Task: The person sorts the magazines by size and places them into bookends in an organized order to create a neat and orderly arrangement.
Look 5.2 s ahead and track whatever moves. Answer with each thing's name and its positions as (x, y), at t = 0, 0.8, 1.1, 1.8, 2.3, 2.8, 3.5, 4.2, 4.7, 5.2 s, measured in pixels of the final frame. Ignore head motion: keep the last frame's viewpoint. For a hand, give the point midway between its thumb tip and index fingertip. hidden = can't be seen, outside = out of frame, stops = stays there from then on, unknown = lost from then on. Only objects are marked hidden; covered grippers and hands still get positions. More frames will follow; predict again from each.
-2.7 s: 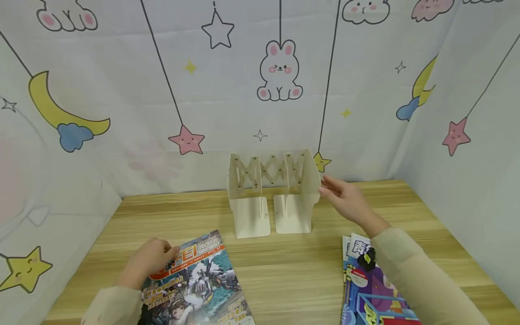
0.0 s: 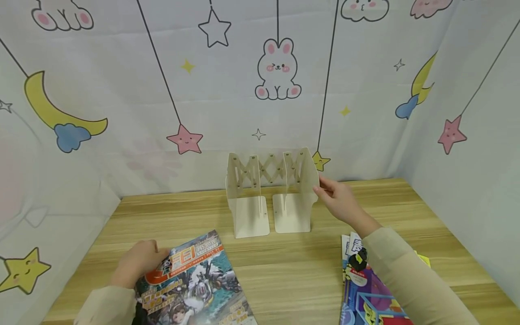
left hand: (162, 256) (162, 251) (154, 254) (151, 245) (149, 249) (151, 252) (154, 262) (169, 229) (178, 213) (196, 206)
right hand: (309, 181) (308, 181) (308, 181) (308, 181) (309, 181) (309, 182) (310, 183) (317, 185) (322, 191) (326, 204)

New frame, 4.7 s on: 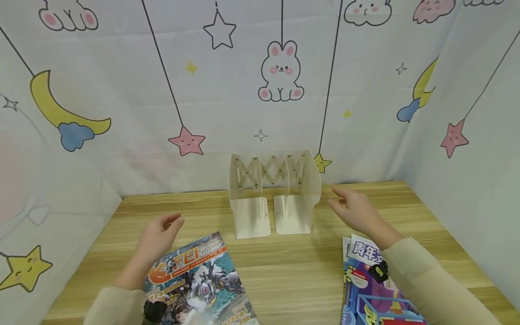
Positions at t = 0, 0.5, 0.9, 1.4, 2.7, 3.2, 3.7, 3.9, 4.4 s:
left hand: (180, 213) (198, 206) (211, 201) (221, 193) (233, 186) (234, 187) (233, 189) stops
right hand: (324, 193) (327, 206) (332, 217) (341, 229) (346, 242) (348, 240) stops

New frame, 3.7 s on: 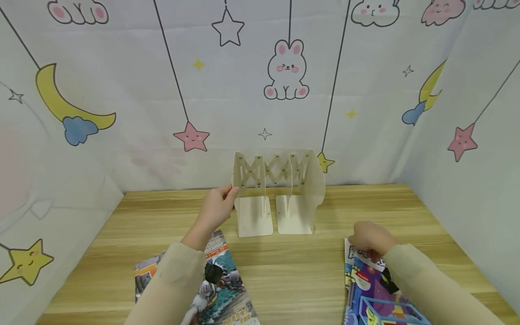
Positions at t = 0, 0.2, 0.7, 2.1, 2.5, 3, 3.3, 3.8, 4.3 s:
purple-front magazine with yellow back cover: (392, 292) (393, 290) (395, 286) (359, 275) (350, 296) (349, 295) (342, 289) (340, 285) (337, 281)
left hand: (236, 188) (236, 188) (236, 190) (232, 183) (226, 183) stops
right hand: (349, 241) (350, 240) (351, 239) (354, 218) (353, 233) (356, 231) (353, 226) (351, 225) (347, 226)

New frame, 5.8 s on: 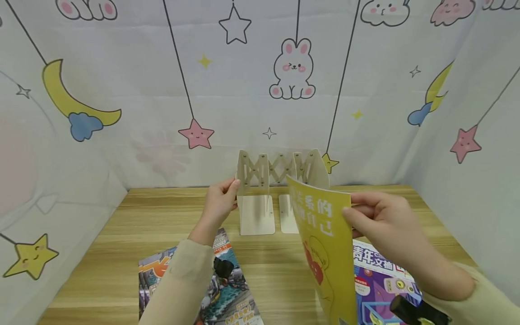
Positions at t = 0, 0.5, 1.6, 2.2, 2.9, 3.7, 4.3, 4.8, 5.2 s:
purple-front magazine with yellow back cover: (325, 251) (309, 249) (281, 240) (276, 226) (274, 213) (263, 196) (247, 200) (248, 200) (252, 188)
right hand: (335, 205) (317, 204) (287, 200) (284, 185) (280, 177) (272, 172) (250, 183) (247, 189) (258, 176)

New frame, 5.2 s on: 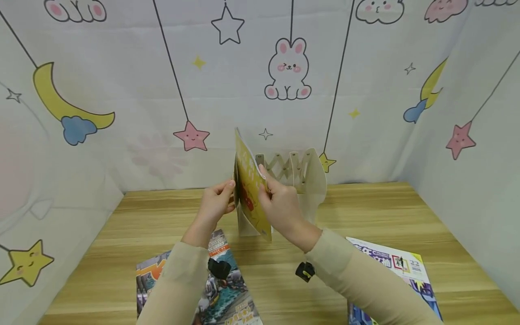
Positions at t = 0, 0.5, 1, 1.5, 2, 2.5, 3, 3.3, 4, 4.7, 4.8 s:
purple-front magazine with yellow back cover: (250, 187) (242, 185) stops
right hand: (256, 175) (239, 180) (233, 178) (228, 187) (234, 199) (254, 208) (272, 213) (276, 215) (289, 228) (300, 242) (301, 243)

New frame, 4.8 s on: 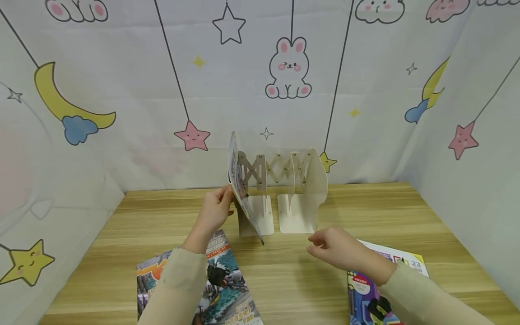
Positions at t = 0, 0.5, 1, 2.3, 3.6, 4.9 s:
right hand: (302, 243) (311, 248) (317, 250) (343, 255) (342, 251) (344, 240)

